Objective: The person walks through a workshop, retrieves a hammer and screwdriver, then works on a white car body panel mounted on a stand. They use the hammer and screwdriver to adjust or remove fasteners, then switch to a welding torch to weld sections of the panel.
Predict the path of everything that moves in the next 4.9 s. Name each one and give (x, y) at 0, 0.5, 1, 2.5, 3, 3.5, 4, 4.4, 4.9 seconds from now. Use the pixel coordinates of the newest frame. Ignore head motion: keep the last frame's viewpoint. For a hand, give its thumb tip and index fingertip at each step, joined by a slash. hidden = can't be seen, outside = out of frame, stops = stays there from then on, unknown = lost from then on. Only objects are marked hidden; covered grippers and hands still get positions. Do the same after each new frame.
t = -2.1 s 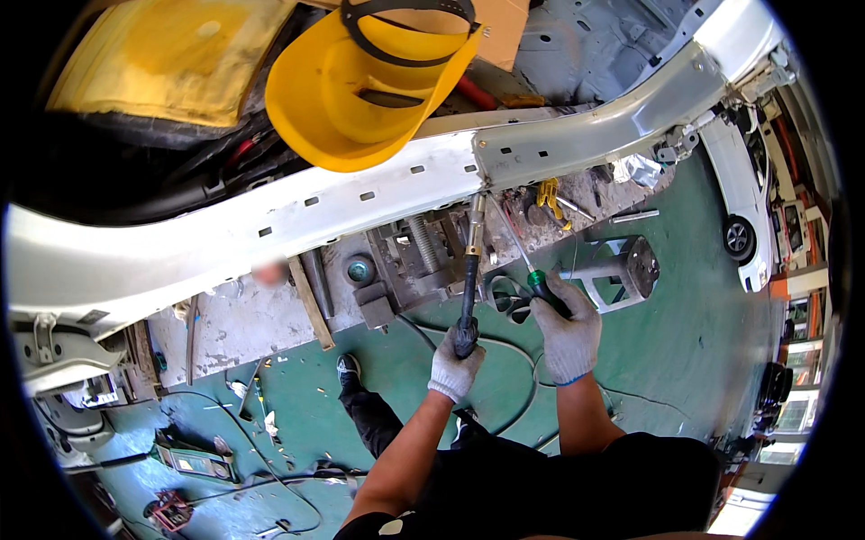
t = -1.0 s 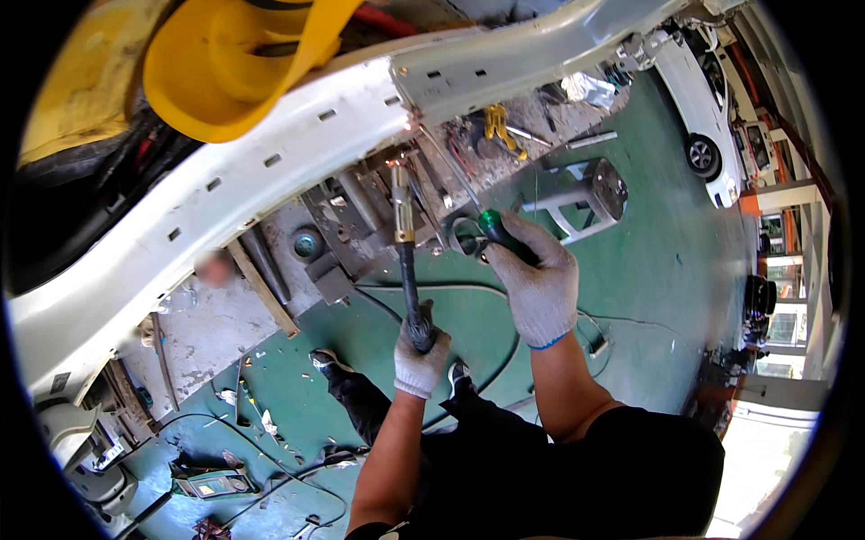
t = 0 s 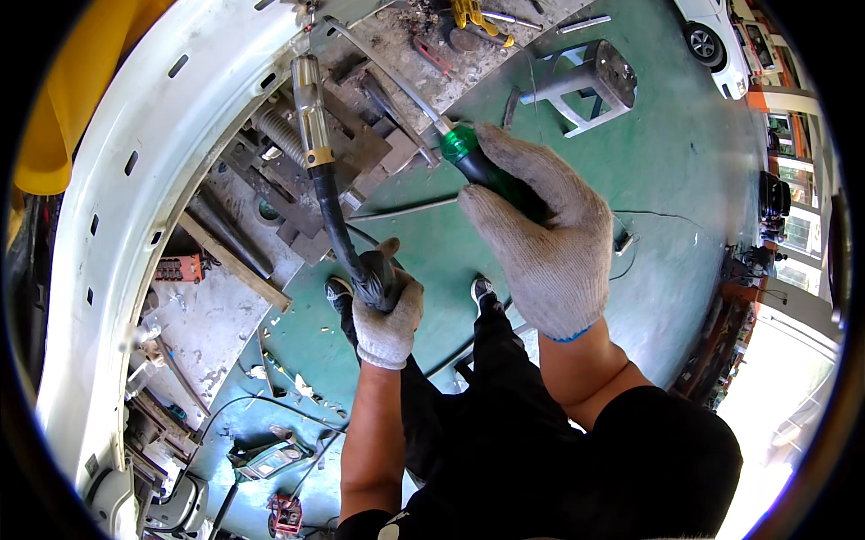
welding torch: (328, 200) (320, 203) (333, 198) (318, 199) (312, 204) (332, 193) (362, 171) (332, 276) (283, 289)
green and black screwdriver: (456, 139) (464, 140) (464, 143) (458, 151) (455, 156) (458, 150) (474, 138) (457, 145) (429, 151)
left hand: (414, 289)/(393, 243) (409, 289)/(386, 244) (413, 290)/(395, 246) (411, 275)/(392, 240) (403, 278)/(387, 244) (404, 276)/(395, 252) (412, 269)/(388, 223) (414, 342)/(387, 299) (382, 353)/(358, 311)
right hand: (477, 193)/(484, 139) (485, 196)/(492, 141) (485, 192)/(491, 139) (483, 202)/(484, 146) (478, 207)/(482, 152) (484, 197)/(488, 149) (494, 177)/(497, 129) (476, 186)/(482, 143) (447, 205)/(458, 156)

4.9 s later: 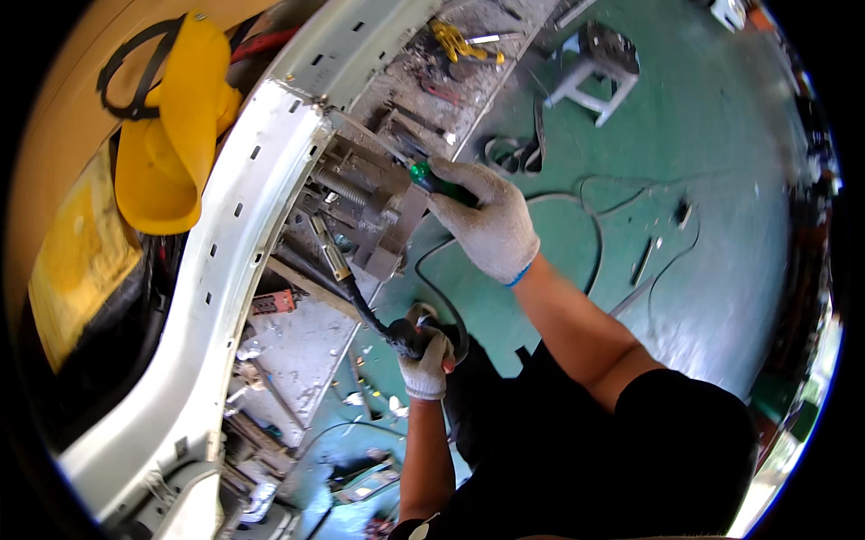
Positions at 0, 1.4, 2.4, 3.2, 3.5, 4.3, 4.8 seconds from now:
welding torch: (357, 297) (342, 238) (367, 236) (400, 208) (401, 209) (404, 208) (411, 204)
green and black screwdriver: (418, 171) (418, 192) (427, 189) (442, 177) stops
left hand: (440, 338)/(419, 308) (419, 293)/(407, 260) (430, 281)/(422, 252) (448, 266)/(442, 242) (449, 266)/(443, 242) (454, 262)/(446, 241) (457, 258)/(444, 234)
right hand: (439, 202)/(439, 169) (437, 221)/(433, 188) (443, 214)/(442, 183) (455, 201)/(457, 176) (458, 201)/(460, 175) stops

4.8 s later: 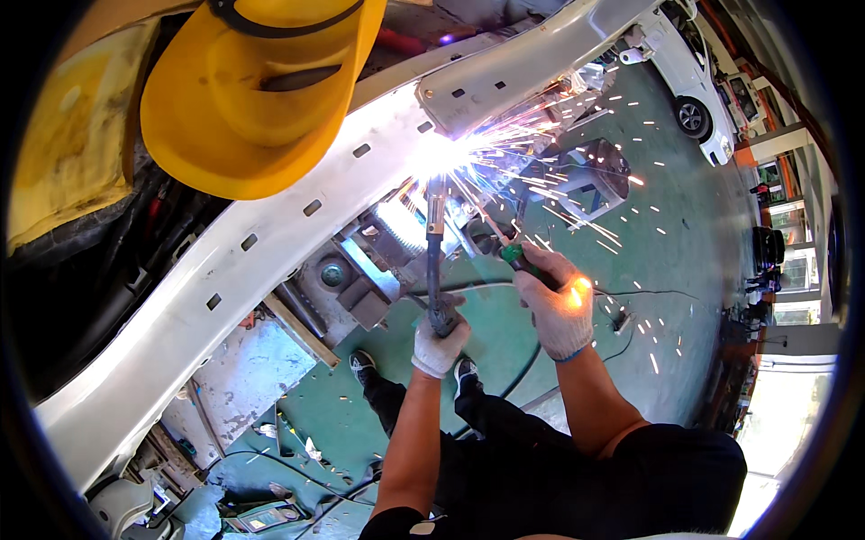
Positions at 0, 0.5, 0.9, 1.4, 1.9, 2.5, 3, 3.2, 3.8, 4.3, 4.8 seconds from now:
welding torch: (434, 262) (402, 345) (325, 420) (355, 361) (321, 385) (266, 328) (269, 338) (267, 338) (260, 336) (253, 335) hidden
green and black screwdriver: (511, 251) (496, 245) (522, 362) (497, 420) (507, 430) (466, 478) (455, 485) (444, 479) (431, 463) (419, 453) (475, 388)
left hand: (464, 327)/(458, 301) (457, 391)/(440, 362) (397, 432)/(372, 403) (376, 417)/(370, 385) (349, 430)/(338, 406) (285, 352)/(278, 339) (283, 338)/(273, 327) (281, 344)/(259, 327) (276, 352)/(248, 333) (305, 379)/(276, 358) (410, 377)/(421, 350)
right hand: (520, 278)/(521, 251) (508, 268)/(509, 242) (527, 366)/(522, 361) (499, 420)/(495, 418) (506, 432)/(507, 434) (464, 485)/(473, 477) (454, 492)/(464, 484) (444, 488)/(453, 482) (431, 472)/(439, 464) (422, 467)/(424, 454) (485, 392)/(469, 386)

